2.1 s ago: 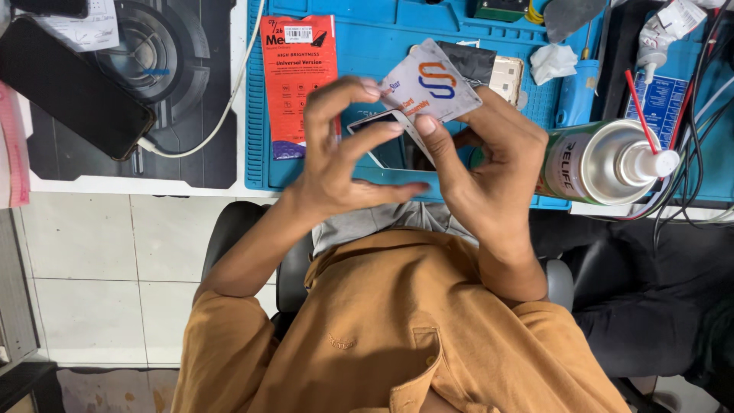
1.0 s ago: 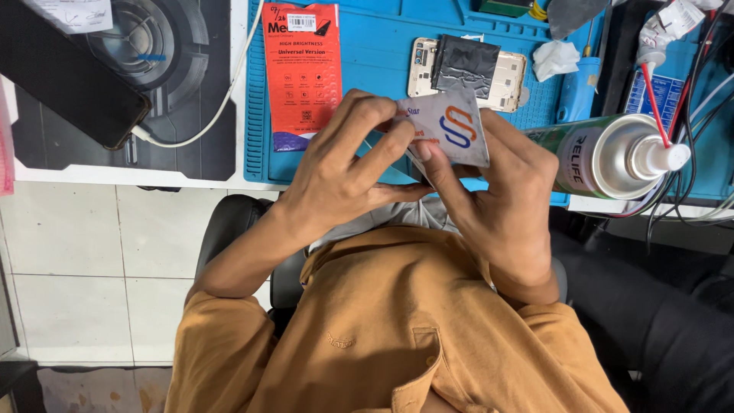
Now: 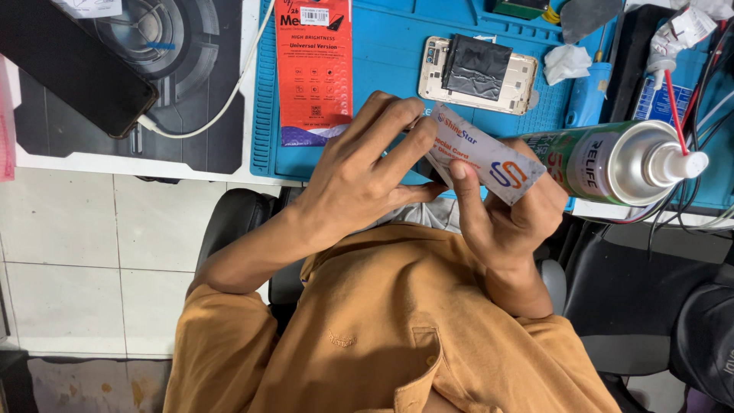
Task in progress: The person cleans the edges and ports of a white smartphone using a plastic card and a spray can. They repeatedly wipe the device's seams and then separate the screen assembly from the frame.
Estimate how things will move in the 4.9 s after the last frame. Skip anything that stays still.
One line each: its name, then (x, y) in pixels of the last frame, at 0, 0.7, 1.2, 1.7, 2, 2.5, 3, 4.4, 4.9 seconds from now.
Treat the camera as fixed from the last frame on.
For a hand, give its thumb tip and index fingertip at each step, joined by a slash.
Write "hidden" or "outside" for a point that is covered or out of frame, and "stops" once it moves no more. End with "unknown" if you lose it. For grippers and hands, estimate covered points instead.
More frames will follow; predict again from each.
white plastic pry card: (484, 156) (496, 146) (481, 151) (486, 178) (489, 173) (506, 136) (481, 159) (484, 177) (505, 154)
phone screen assembly: (427, 164) (430, 160) (417, 137) (401, 144) (399, 142) (396, 125) (364, 142) (395, 160) (398, 146)
white smartphone frame: (439, 166) (444, 155) (434, 127) (421, 136) (423, 126) (426, 102) (383, 137) (451, 168) (456, 147)
left hand: (432, 196)/(432, 128) (443, 183)/(444, 111) (440, 164)/(426, 88) (436, 167)/(404, 108) (428, 165)/(396, 100) (443, 153)/(364, 75) (389, 180)/(338, 78) (392, 199)/(363, 39) (407, 202)/(364, 30)
right hand: (457, 156)/(478, 155) (457, 131)/(474, 131) (449, 137)/(462, 124) (454, 149)/(467, 144) (464, 141)/(476, 136) (488, 113)/(489, 118) (464, 141)/(465, 122) (405, 215)/(493, 167) (431, 205)/(487, 148)

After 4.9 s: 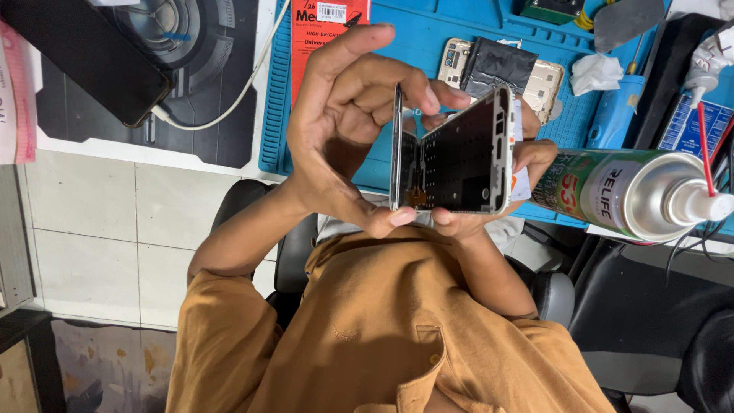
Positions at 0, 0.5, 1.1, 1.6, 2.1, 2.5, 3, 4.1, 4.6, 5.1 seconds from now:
white plastic pry card: (520, 166) (539, 188) hidden hidden hidden (524, 157) (520, 159) hidden (521, 170) (496, 136)
phone screen assembly: (405, 155) (392, 163) (440, 180) (468, 201) (428, 147) (438, 122) (394, 129) (374, 164) (364, 136) (391, 94)
white smartphone frame: (468, 155) (487, 183) (512, 114) (497, 116) (491, 116) (495, 102) (489, 108) (508, 112) (500, 109) (466, 92)
left hand: (411, 212)/(375, 34) (387, 213)/(368, 30) (496, 230)/(418, 108) (527, 199)/(441, 137) (497, 204)/(374, 51) (458, 198)/(390, 64) (440, 197)/(375, 61) (430, 214)/(370, 92) (427, 198)/(351, 64) (421, 172)/(368, 28)
right hand: (437, 214)/(502, 158) (425, 228)/(540, 164) (420, 220)/(441, 134) (408, 230)/(426, 144) (472, 189)/(480, 100) (487, 178)/(511, 95) (473, 183)/(532, 82) (473, 187)/(524, 89) (463, 174)/(514, 84) (444, 164)/(498, 81)

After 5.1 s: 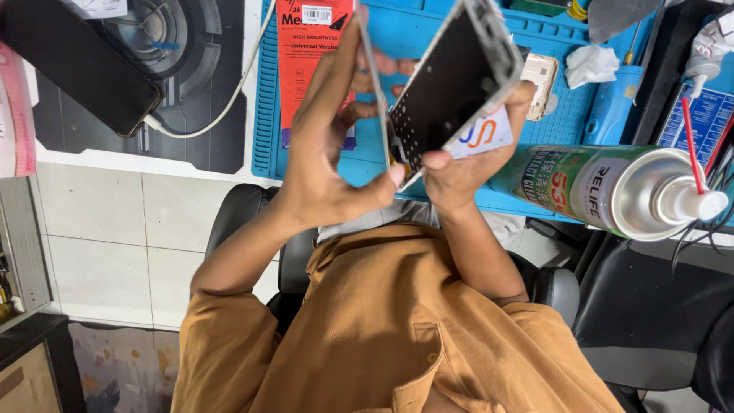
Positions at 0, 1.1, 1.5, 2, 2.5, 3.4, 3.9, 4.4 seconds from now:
white plastic pry card: (482, 132) hidden hidden (405, 143) stops
phone screen assembly: (374, 92) (364, 97) (329, 89) (331, 47) (410, 65) (318, 55) (270, 23) (219, 2)
white smartphone frame: (453, 86) (400, 86) (363, 68) (352, 51) (452, 65) (475, 86) (486, 86) (504, 106)
thin flex cable strip: hidden (393, 136) (385, 154) (420, 113) hidden hidden hidden hidden
left hand: (409, 171)/(348, 25) (372, 130)/(411, 41) (339, 89)/(386, 14) (357, 59)/outside (418, 125)/outside (248, 27)/(347, 9) outside/(244, 21) outside
right hand: (431, 162)/(488, 73) (401, 130)/(407, 129) (407, 154)/(410, 158) (416, 125)/(467, 58) (381, 149)/(407, 54) (564, 119)/(420, 56) (567, 115)/(428, 85) (578, 143)/(429, 114)

